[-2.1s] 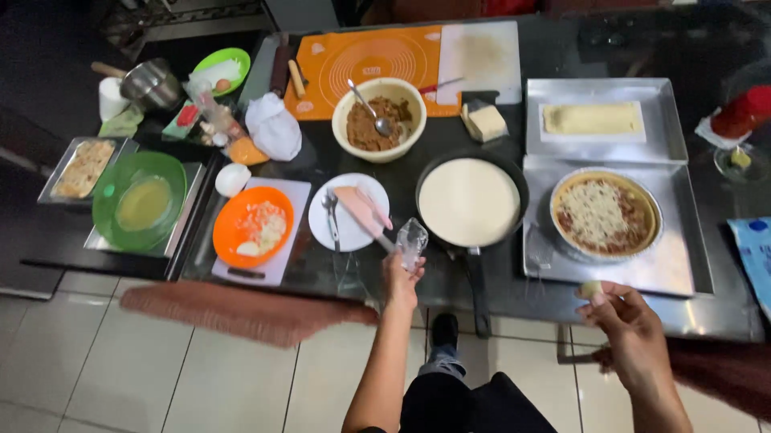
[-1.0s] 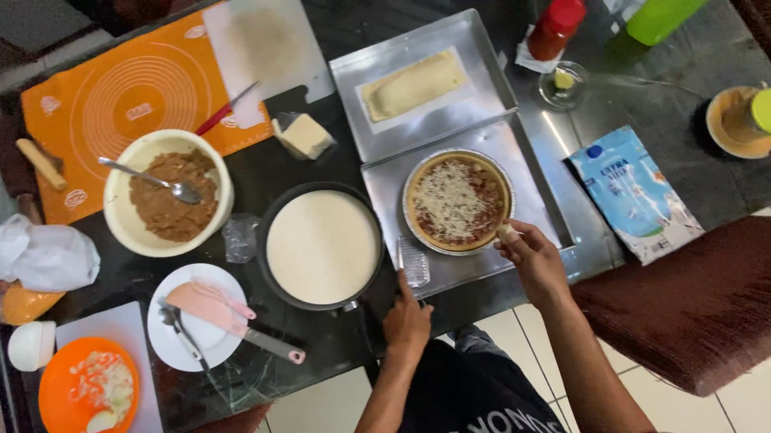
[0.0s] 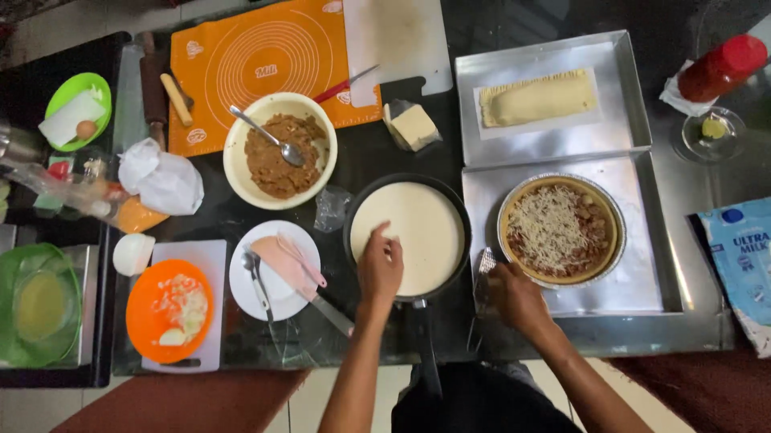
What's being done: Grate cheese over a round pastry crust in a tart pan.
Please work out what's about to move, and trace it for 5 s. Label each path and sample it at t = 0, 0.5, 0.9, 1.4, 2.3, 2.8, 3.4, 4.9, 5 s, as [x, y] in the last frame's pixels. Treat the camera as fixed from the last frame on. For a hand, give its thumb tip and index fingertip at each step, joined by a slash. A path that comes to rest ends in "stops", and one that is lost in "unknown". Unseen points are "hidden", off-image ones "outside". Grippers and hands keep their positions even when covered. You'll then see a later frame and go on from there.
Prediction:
small metal hand grater: [484, 274] [484, 274] [484, 274] [484, 274] [453, 297] [436, 301] [511, 271] [521, 267] [520, 270]
long thin cheese slice: hidden hidden hidden [402, 85] [581, 280] [586, 285] [534, 274] [523, 270] [529, 260]
left hand: [397, 238]/[390, 221] [405, 140]/[389, 144] [425, 148]/[394, 145] [420, 162]/[392, 159] [455, 331]/[431, 317] [429, 335]/[421, 335] [502, 288]/[495, 313] [505, 296]/[506, 307] [505, 298]/[505, 309]
right hand: [494, 284]/[493, 277] [418, 124]/[422, 124] [386, 109]/[408, 104] [408, 72]/[408, 81] [582, 287]/[574, 277] [574, 289]/[580, 283] [531, 283]/[532, 269] [516, 276]/[524, 273] [519, 268]/[527, 266]

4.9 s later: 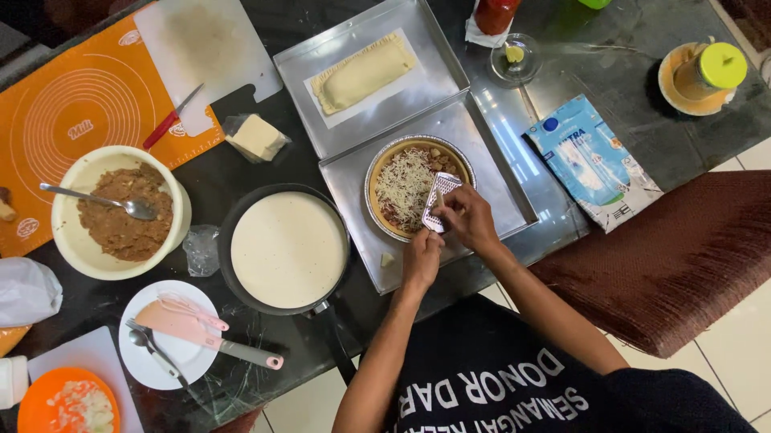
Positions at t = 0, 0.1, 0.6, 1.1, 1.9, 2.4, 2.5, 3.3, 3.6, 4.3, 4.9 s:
small metal hand grater: [440, 202] [440, 205] [441, 204] [437, 198] [433, 203] [428, 208] stops
long thin cheese slice: [441, 204] [444, 193] [437, 194] [426, 208] [411, 221] [415, 197] [414, 198] [418, 227] [420, 225] hidden hidden
left hand: [435, 233]/[439, 242] [435, 235]/[439, 245] [434, 235]/[437, 246] [430, 233]/[436, 242] [425, 234]/[432, 241] [421, 239]/[425, 249] [421, 239]/[426, 248] [416, 238]/[421, 248] stops
right hand: [436, 212]/[442, 206] [437, 204]/[443, 199] [439, 205]/[446, 205] [438, 216]/[440, 208] [428, 226]/[427, 216] [429, 202]/[432, 192] [429, 206]/[431, 198] [426, 196]/[432, 177] [423, 207]/[425, 196] [429, 223]/[422, 212] [440, 210]/[439, 200]

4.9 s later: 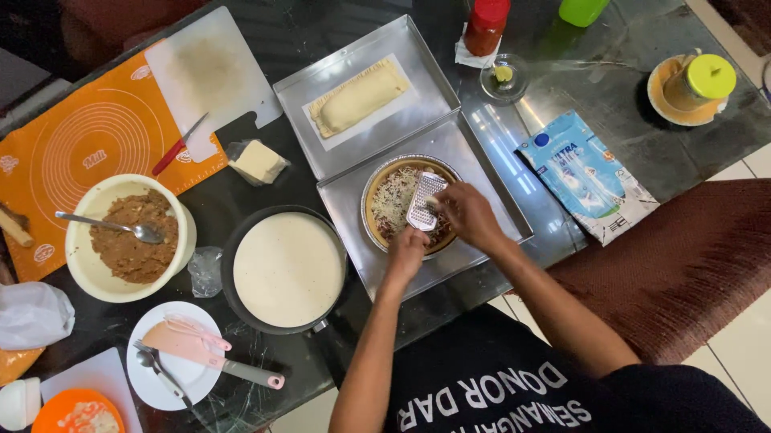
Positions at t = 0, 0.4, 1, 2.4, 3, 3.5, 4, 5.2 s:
small metal hand grater: [425, 201] [434, 204] [434, 204] [420, 210] [422, 211] [421, 210] [418, 210] [419, 217]
left hand: [420, 233]/[426, 242] [428, 237]/[434, 247] [429, 238]/[434, 250] [421, 241]/[429, 252] [419, 244]/[425, 255] [421, 243]/[425, 253] [417, 241]/[423, 251] [414, 247]/[415, 256]
right hand: [440, 206]/[438, 196] [438, 219]/[440, 212] [437, 216]/[441, 210] [425, 207]/[427, 202] [423, 206]/[438, 182] [416, 207]/[436, 183] [431, 210]/[428, 200] [432, 194]/[435, 186]

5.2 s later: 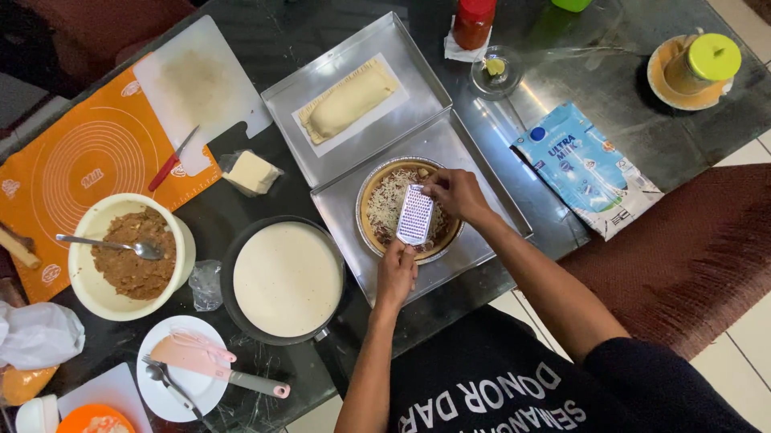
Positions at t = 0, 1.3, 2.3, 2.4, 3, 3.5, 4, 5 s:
small metal hand grater: [414, 215] [413, 211] [397, 206] [396, 208] [372, 201] [371, 202] [373, 202] [377, 198]
left hand: [411, 246]/[413, 254] [402, 239]/[400, 245] [394, 241]/[405, 251] [393, 242]/[405, 252] [377, 236]/[388, 243] [376, 237]/[388, 244] [377, 237]/[390, 245] [382, 234]/[393, 243]
right hand: [425, 192]/[428, 183] [457, 206]/[424, 182] [429, 239]/[391, 224] [428, 233]/[393, 217] [454, 216]/[427, 207] [451, 203]/[422, 192] [448, 197]/[416, 186] [452, 197]/[431, 186]

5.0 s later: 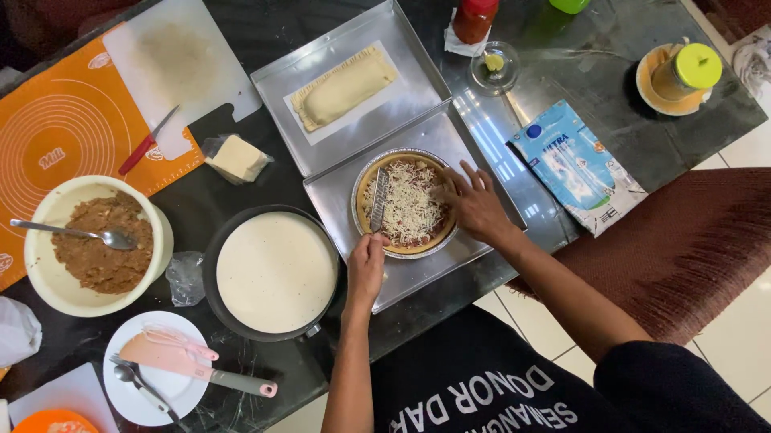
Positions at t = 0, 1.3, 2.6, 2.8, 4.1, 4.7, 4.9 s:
right hand: [450, 209]/[432, 195] [460, 243]/[438, 217] [435, 256]/[412, 228] [428, 250]/[409, 229] [448, 202]/[421, 180] [464, 213]/[432, 199] [459, 213]/[432, 203]

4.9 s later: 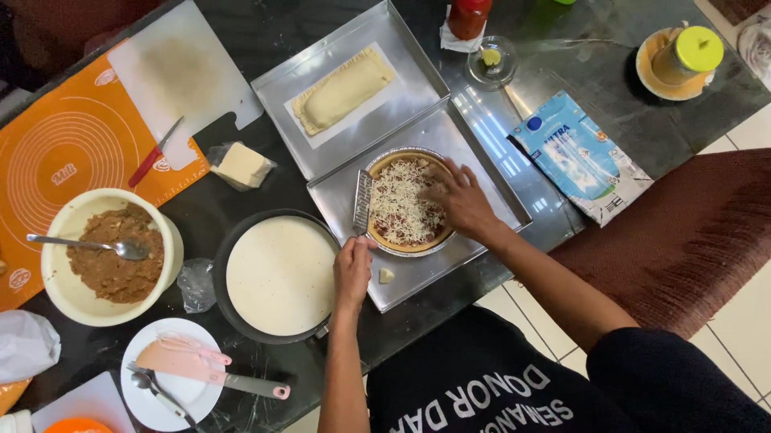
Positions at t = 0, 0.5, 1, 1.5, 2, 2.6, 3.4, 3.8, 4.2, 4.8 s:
small metal hand grater: [361, 202] [358, 202] [353, 198] [363, 192] [369, 203] [400, 202] [402, 209] [404, 201] [409, 211] [412, 208]
small cheese chunk: [385, 275] [385, 275] [385, 275] [385, 275] [409, 262] [396, 235] [378, 197] [379, 199] stops
left hand: [362, 239]/[374, 248] [359, 238]/[372, 247] [356, 236]/[369, 244] [365, 232]/[378, 241] [366, 238]/[380, 247] [403, 239]/[411, 239] [406, 243]/[407, 240] [408, 239]/[411, 236] [415, 245]/[419, 246] [419, 240]/[420, 239]
right hand: [447, 204]/[419, 196] [453, 209]/[431, 199] [446, 231]/[423, 219] [428, 237]/[418, 231] [421, 258]/[410, 249] [401, 227]/[395, 211] [397, 188]/[400, 185] [402, 226]/[400, 216] [405, 190]/[409, 184] [408, 193]/[412, 185]

